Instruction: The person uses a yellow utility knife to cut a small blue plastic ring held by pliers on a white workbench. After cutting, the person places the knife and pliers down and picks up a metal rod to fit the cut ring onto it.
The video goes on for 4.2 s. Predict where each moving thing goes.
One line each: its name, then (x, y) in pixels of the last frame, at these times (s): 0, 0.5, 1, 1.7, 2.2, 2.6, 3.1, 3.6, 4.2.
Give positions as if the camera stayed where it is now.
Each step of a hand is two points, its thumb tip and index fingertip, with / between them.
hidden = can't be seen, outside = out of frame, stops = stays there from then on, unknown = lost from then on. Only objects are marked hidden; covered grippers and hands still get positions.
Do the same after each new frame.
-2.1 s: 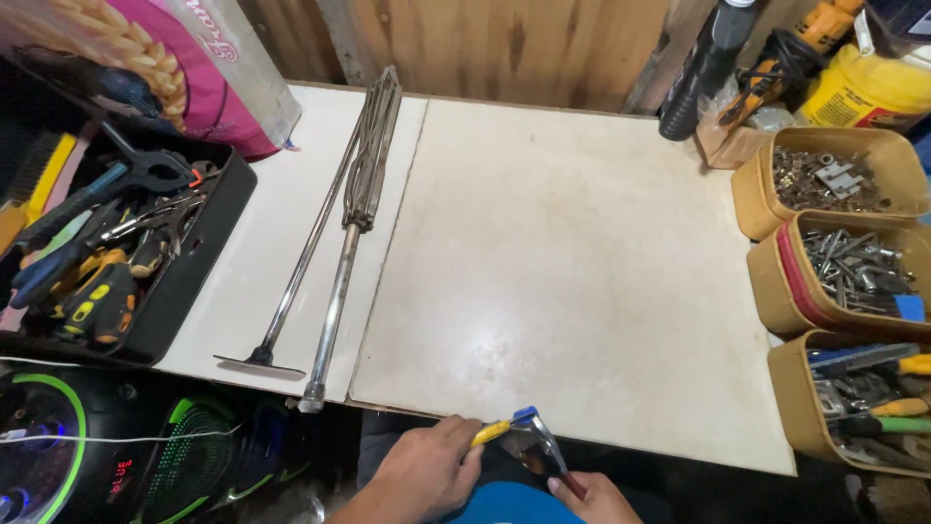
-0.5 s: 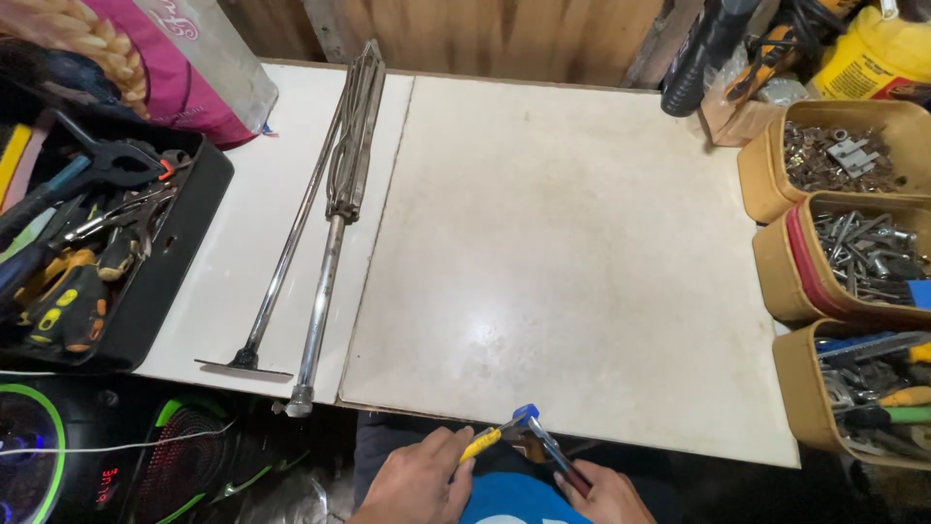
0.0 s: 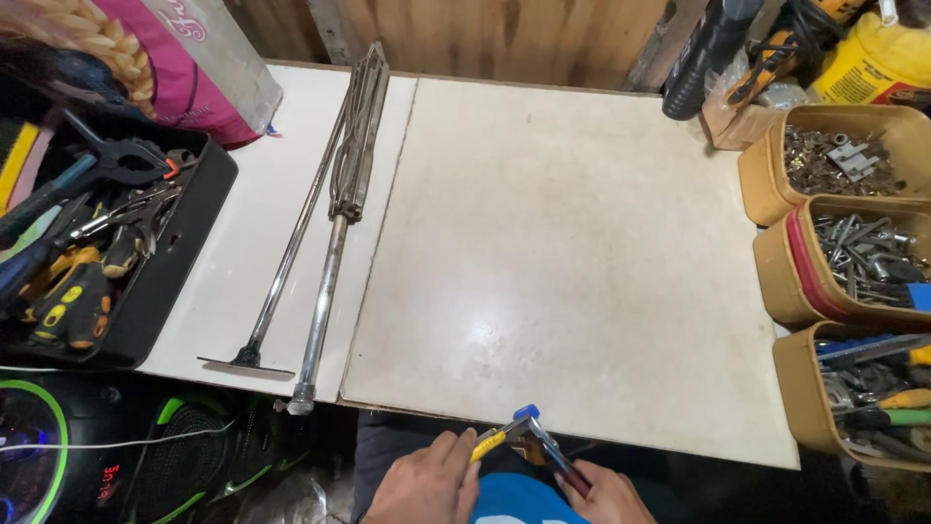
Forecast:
yellow utility knife: (487, 444) (499, 441) (486, 448) (480, 450) (512, 405) (519, 409) (512, 398) (485, 346) (513, 359)
red-handled pliers: (557, 457) (559, 459) (556, 459) (559, 461) (583, 467) (580, 475) (572, 470) (614, 388) (608, 350)
blue plastic ring: (527, 413) (526, 414) (525, 414) (528, 415) (534, 423) (539, 435) (533, 422) (501, 351) (529, 364)
left hand: (481, 470)/(476, 428) (494, 468)/(487, 427) (478, 470)/(469, 433) (471, 475)/(471, 432) (537, 451)/(515, 433) (532, 440)/(529, 440) (523, 418)/(497, 431) (482, 367)/(489, 352) (512, 374)/(517, 348)
right hand: (557, 477)/(570, 495) (551, 478)/(568, 500) (551, 480)/(556, 494) (554, 481)/(556, 490) (589, 492)/(605, 480) (587, 500)/(598, 489) (565, 489)/(580, 497) (613, 405)/(617, 418) (535, 358)/(533, 353)

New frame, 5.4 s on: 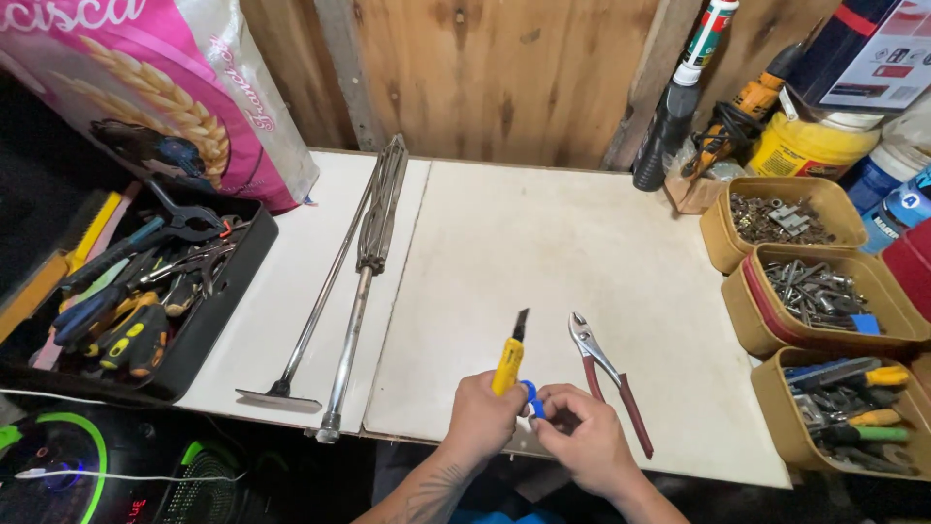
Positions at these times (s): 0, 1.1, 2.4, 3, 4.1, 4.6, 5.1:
yellow utility knife: (509, 362) (484, 341) stops
blue plastic ring: (535, 405) (556, 388) (531, 397) (529, 398) (539, 407) (540, 409) (525, 406)
metal rod with folded tripod legs: (364, 284) (364, 284) (364, 284) (364, 284) (364, 284) (360, 283) (398, 261)
left hand: (522, 388)/(519, 406) (541, 403)/(532, 357) (537, 408)/(538, 381) (525, 401)/(528, 386) (327, 386)/(330, 369) (329, 446)/(327, 407) (416, 400)/(411, 377)
right hand: (538, 423)/(546, 426) (569, 386)/(553, 385) (542, 400)/(534, 399) (532, 410)/(528, 400) (547, 416)/(544, 412) (544, 416)/(540, 417) (531, 423)/(528, 394)

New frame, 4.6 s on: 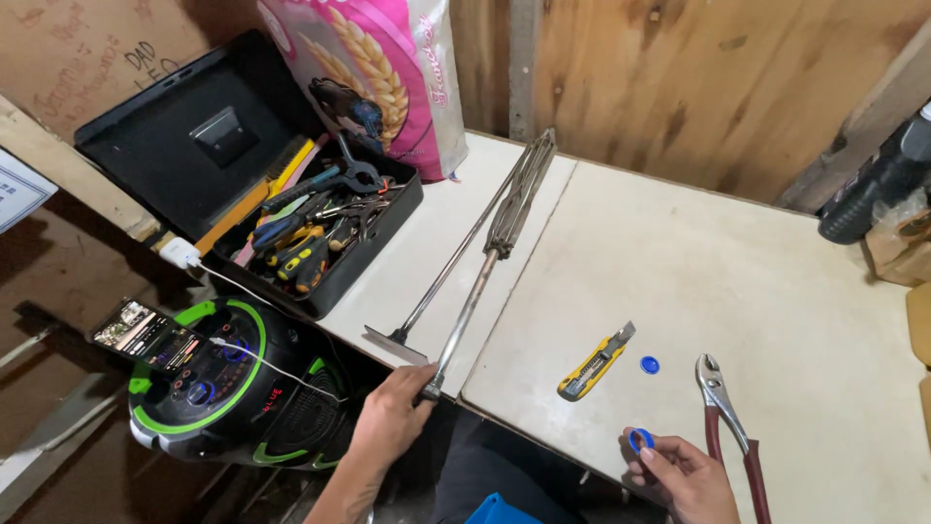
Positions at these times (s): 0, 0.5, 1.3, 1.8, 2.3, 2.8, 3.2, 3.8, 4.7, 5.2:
blue plastic ring: (640, 441) (634, 432) (624, 370) (648, 389) (680, 413) (712, 453) (720, 415) (664, 391) (632, 367) (602, 366)
metal rod with folded tripod legs: (489, 263) (545, 251) (554, 215) (575, 236) (604, 256) (610, 257) (612, 254) (582, 252) (568, 248) (570, 252)
left hand: (429, 401)/(435, 367) (537, 386)/(539, 363) (564, 319)/(553, 291) (590, 371)/(613, 343) (670, 417)/(678, 389) (660, 417)/(672, 386) (662, 407)/(670, 378) (632, 398)/(627, 341) (613, 374)/(615, 334) (561, 359)/(595, 331)
right hand: (643, 450)/(638, 449) (638, 451)/(640, 421) (639, 385)/(623, 360) (662, 390)/(638, 372) (686, 413)/(663, 387) (694, 432)/(702, 421) (737, 436)/(733, 396) (643, 418)/(679, 403) (623, 408)/(654, 344) (583, 393)/(618, 342)

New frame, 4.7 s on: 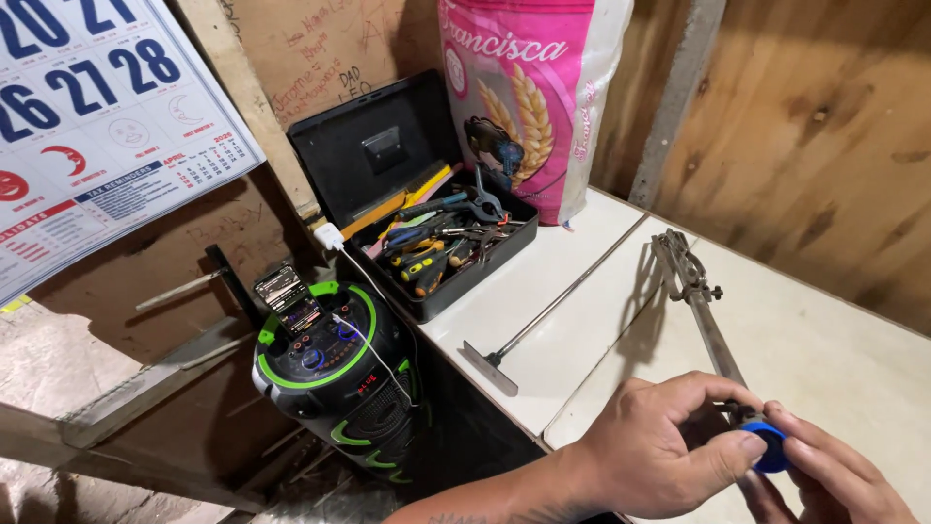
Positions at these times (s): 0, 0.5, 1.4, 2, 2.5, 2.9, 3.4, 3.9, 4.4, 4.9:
yellow utility knife: (787, 419) (787, 419) (787, 419) (787, 419) (787, 419) (787, 419) (767, 450) (772, 437) outside (795, 514)
blue plastic ring: (764, 445) (739, 433) (746, 426) (743, 428) (794, 521) outside outside outside (739, 517) (741, 518)
metal rod with folded tripod legs: (701, 314) (701, 319) (706, 311) (705, 313) (653, 333) (615, 314) stops
left hand: (754, 442)/(756, 406) (702, 412)/(738, 397) (719, 380)/(739, 385) (719, 383)/(739, 391) (599, 437)/(614, 439) (534, 402)/(535, 395) (672, 489)/(675, 469) (704, 438)/(708, 414) outside/(704, 512) outside/(687, 520)
right hand: (734, 488)/(787, 430) (711, 454)/(762, 413) (718, 451)/(770, 414) (715, 453)/(767, 416) outside/(805, 510) outside outside outside outside/(746, 523) outside/(754, 522)

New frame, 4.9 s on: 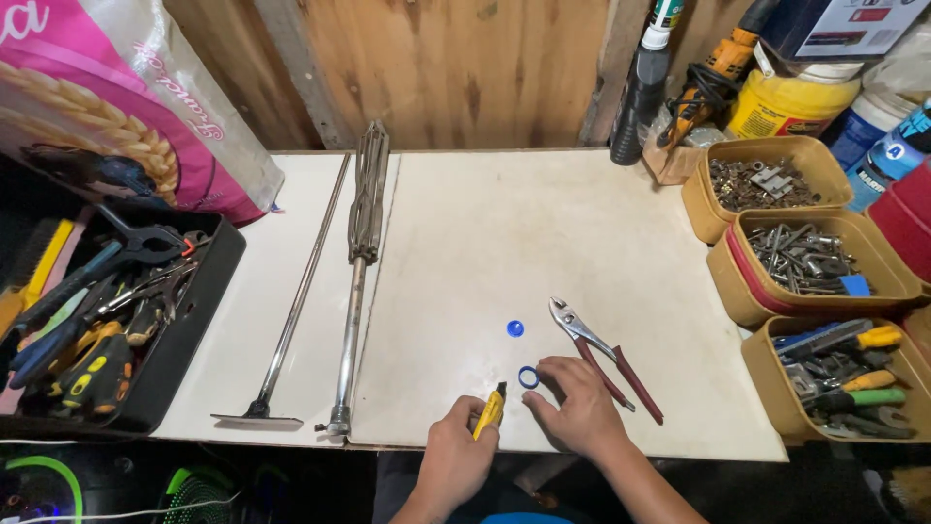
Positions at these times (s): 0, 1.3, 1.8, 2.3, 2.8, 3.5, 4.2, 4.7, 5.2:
yellow utility knife: (489, 415) (474, 420) (464, 409) (478, 412) (488, 423) (505, 426) (513, 423) stops
blue plastic ring: (528, 377) (524, 377) (531, 371) (557, 381) (531, 386) stops
left hand: (487, 427)/(491, 415) (478, 420)/(481, 404) (487, 431)/(479, 407) (482, 441)/(493, 399) (489, 441)/(478, 406) (501, 458)/(498, 415) (508, 460)/(505, 414) stops
right hand: (527, 395)/(537, 372) (520, 395)/(530, 375) (537, 379)/(534, 379) (570, 385)/(555, 381) (536, 399)/(529, 369) (536, 400)/(532, 391) stops

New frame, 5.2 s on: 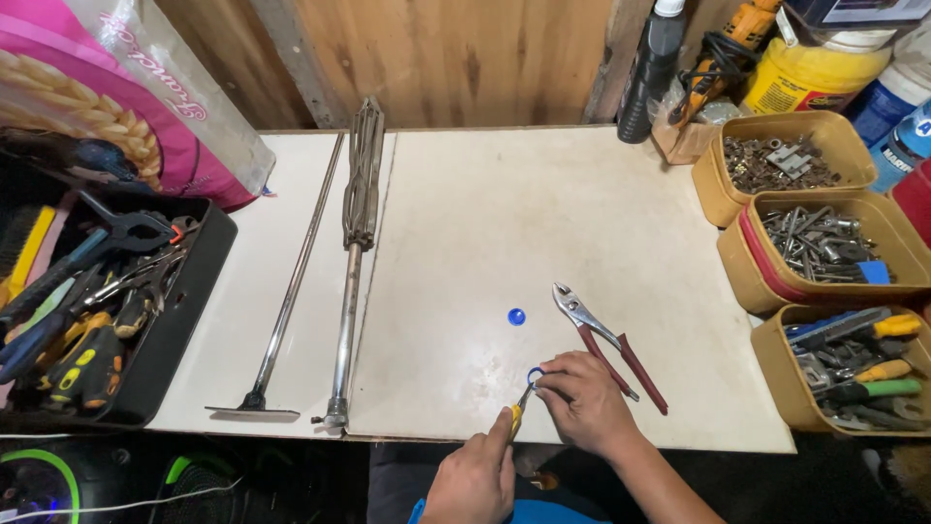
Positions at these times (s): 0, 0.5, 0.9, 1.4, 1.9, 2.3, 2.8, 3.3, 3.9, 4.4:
yellow utility knife: (515, 418) (516, 416) (514, 417) (513, 416) (512, 422) (512, 426) (509, 436) (463, 359) (452, 384) (452, 384)
left hand: (511, 457)/(507, 409) (514, 461)/(511, 411) (515, 461)/(513, 409) (515, 460)/(513, 409) (509, 462)/(520, 406) (506, 458)/(519, 410) (502, 467)/(516, 416) (468, 389)/(466, 347) (409, 412)/(396, 381) (359, 417)/(346, 386)
right hand: (539, 389)/(538, 385) (540, 388)/(539, 388) (540, 384)/(537, 381) (542, 384)/(537, 383) (542, 383)/(537, 383) (543, 380)/(539, 381) (545, 388)/(540, 386) (560, 396)/(545, 369) (553, 388)/(545, 364) (549, 383)/(552, 352)

